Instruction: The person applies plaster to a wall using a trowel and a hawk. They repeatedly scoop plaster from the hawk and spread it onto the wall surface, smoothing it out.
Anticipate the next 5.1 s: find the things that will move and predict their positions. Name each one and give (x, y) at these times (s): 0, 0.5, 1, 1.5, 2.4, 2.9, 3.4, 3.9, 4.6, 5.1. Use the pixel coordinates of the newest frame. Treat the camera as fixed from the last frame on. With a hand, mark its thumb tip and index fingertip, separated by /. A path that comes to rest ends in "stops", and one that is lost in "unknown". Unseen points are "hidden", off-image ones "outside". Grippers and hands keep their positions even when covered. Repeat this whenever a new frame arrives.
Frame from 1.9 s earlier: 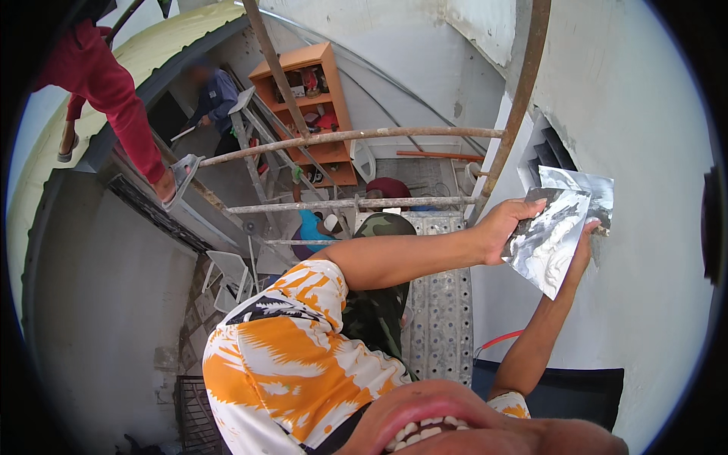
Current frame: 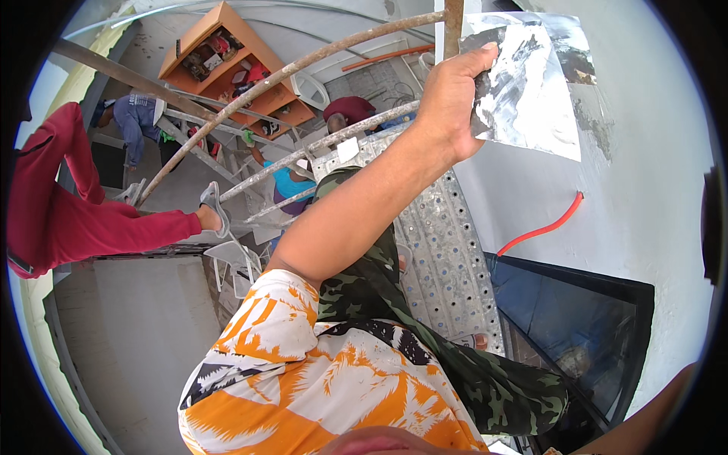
large metal plaster plate (hawk): (523, 91) (527, 94) (540, 109) (586, 216) (479, 71) outside (394, 16) (396, 26) hidden hidden
small metal trowel blade: (552, 43) (547, 42) (560, 37) (609, 141) (575, 156) (595, 125) (596, 80) (592, 47) (572, 22) (601, 78)
left hand: (489, 45)/(511, 50) (498, 46)/(518, 52) (510, 63)/(537, 66) (583, 173)/(593, 185) (450, 38)/(470, 41) outside outside outside outside/(371, 1) outside

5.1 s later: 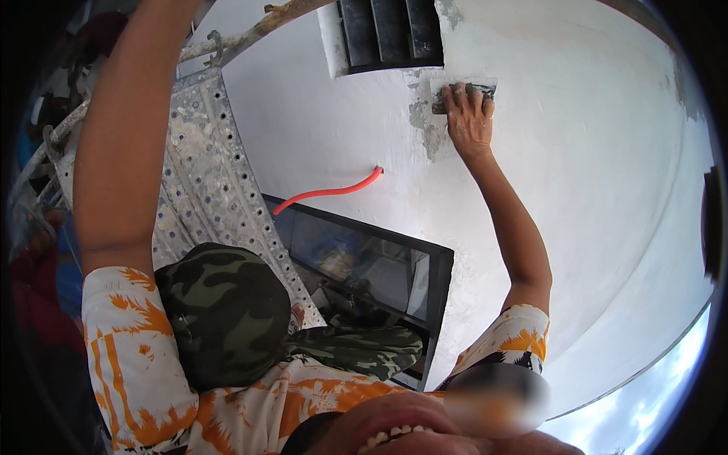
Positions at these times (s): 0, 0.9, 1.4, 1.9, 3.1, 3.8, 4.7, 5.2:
small metal trowel blade: (464, 96) (461, 58) (469, 47) (489, 35) (439, 38) (456, 91) (461, 107) (441, 196)
right hand: (457, 110)/(449, 88) (460, 67)/(454, 54) (473, 60)/(459, 55) (490, 52)/(476, 39) (431, 55)/(433, 47) (446, 96)/(451, 80) (443, 116)/(453, 100) (433, 210)/(447, 192)

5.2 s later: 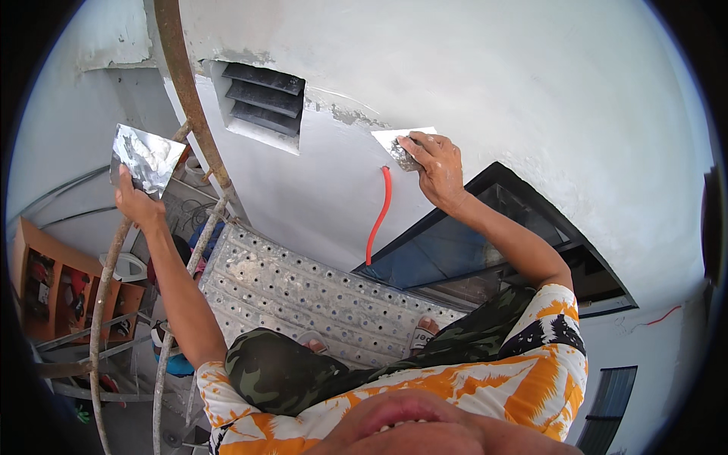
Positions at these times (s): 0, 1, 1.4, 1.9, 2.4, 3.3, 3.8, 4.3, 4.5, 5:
large metal plaster plate (hawk): (146, 160) (134, 160) (217, 173) (292, 190) (311, 209) (292, 199) (156, 157) (140, 152) (143, 152) (138, 158)
small metal trowel blade: (405, 147) (396, 85) (404, 143) (384, 182) (337, 195) (340, 209) (363, 150) (322, 89) (323, 90) (393, 112)
left hand: (127, 166)/(134, 157) (114, 161)/(119, 155) (191, 172)/(199, 161) (271, 177)/(281, 169) (295, 187)/(306, 182) (264, 188)/(271, 176) (139, 161)/(142, 155) (118, 149)/(125, 148) (123, 149)/(128, 147) (119, 153)/(126, 157)
right hand: (417, 161)/(402, 139) (399, 104)/(387, 85) (418, 162)/(409, 137) (406, 188)/(372, 180) (376, 194)/(335, 197) (384, 201)/(344, 210) (375, 156)/(350, 153) (327, 102)/(315, 91) (326, 103)/(316, 91) (393, 128)/(381, 111)

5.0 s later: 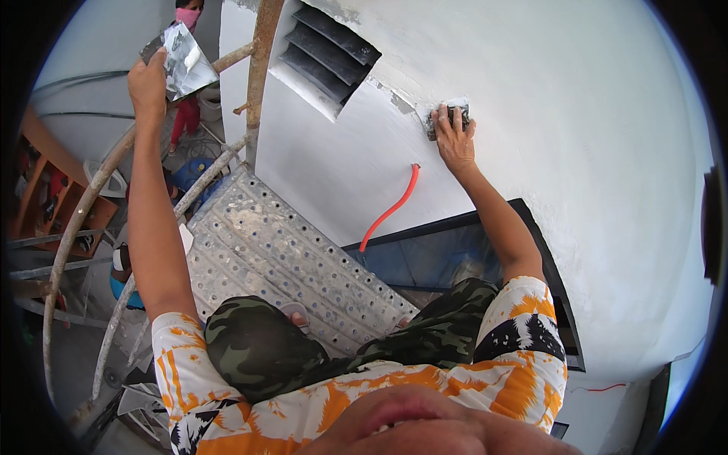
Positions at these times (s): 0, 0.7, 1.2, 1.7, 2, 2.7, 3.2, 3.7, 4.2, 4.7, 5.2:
large metal plaster plate (hawk): (180, 61) (171, 61) (166, 63) (159, 65) (186, 65) (351, 124) (382, 186) (194, 67) (199, 72) (189, 75) (188, 73)
small metal trowel blade: (447, 118) (411, 90) (424, 143) (433, 128) (461, 172) (446, 178) (452, 182) (384, 109) (379, 86) (446, 152) (378, 78)
left hand: (162, 47)/(166, 56) (151, 50)/(156, 48) (146, 55)/(151, 52) (140, 56)/(144, 57) (173, 61)/(180, 56) (319, 117)/(332, 107) (355, 188)/(374, 178) (179, 45)/(183, 55) stops
right hand: (441, 132)/(436, 113) (407, 106)/(405, 88) (422, 155)/(416, 138) (429, 142)/(429, 124) (465, 181)/(470, 165) (447, 183)/(434, 173) (466, 176)/(449, 162) (387, 123)/(376, 105) (379, 99)/(374, 84) (440, 165)/(435, 147) (381, 89)/(377, 72)

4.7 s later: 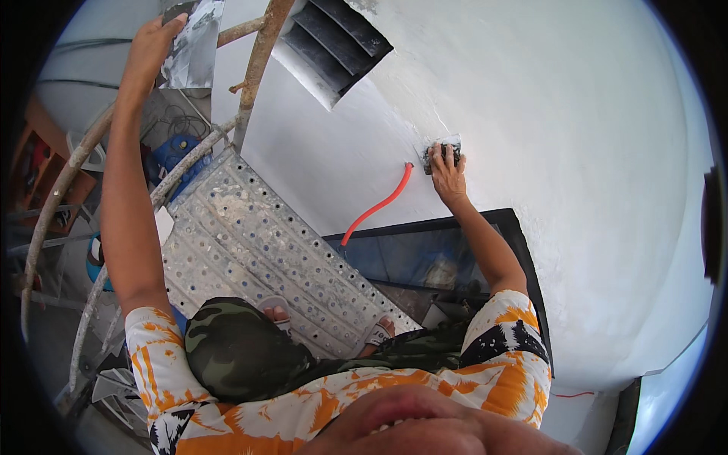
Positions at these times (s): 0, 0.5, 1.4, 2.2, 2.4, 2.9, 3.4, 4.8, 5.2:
large metal plaster plate (hawk): (189, 44) (189, 42) (189, 39) (194, 38) (194, 36) (191, 38) (193, 37) (177, 35) (182, 43)
small metal trowel blade: (441, 155) (383, 71) (395, 81) (408, 80) (399, 63) (414, 67) (398, 80) (402, 89) (461, 188)
left hand: (184, 15)/(184, 29) (184, 14)/(185, 27) (180, 13)/(184, 22) (187, 10)/(182, 31) (184, 11)/(179, 31) (180, 11)/(172, 35) (181, 13)/(180, 26) (161, 16)/(166, 16) (163, 35)/(174, 30)
right hand: (434, 167)/(431, 148) (385, 84)/(383, 66) (397, 95)/(392, 78) (410, 90)/(406, 77) (406, 75)/(400, 59) (417, 76)/(410, 60) (398, 96)/(398, 80) (397, 104)/(402, 84) (453, 195)/(457, 176)

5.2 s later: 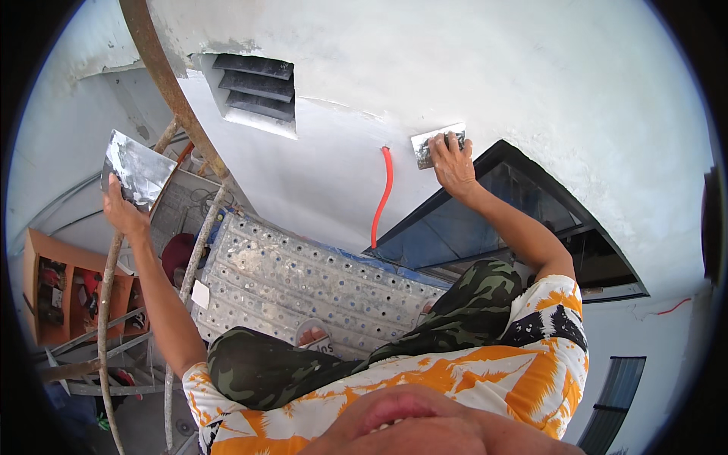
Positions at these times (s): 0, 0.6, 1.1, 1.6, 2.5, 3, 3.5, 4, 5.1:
large metal plaster plate (hawk): (135, 172) (292, 215) (276, 225) (141, 163) (141, 171) (140, 170) (140, 172) (139, 172) (134, 178)
small metal trowel blade: (439, 146) (343, 207) (325, 206) (315, 109) (386, 142) (315, 101) (318, 100) (330, 96) (395, 137)
left hand: (119, 176)/(125, 167) (267, 204)/(280, 196) (268, 239)/(267, 225) (120, 155)/(129, 159) (118, 163)/(125, 159) (120, 161)/(128, 164) (119, 162)/(128, 165) (118, 165)/(126, 164) (111, 173)/(117, 170)
right hand: (435, 156)/(428, 136) (370, 210)/(340, 198) (335, 192)/(319, 193) (319, 118)/(305, 107) (389, 152)/(377, 137) (322, 110)/(309, 100) (327, 109)/(313, 98) (337, 109)/(326, 93) (395, 147)/(386, 132)

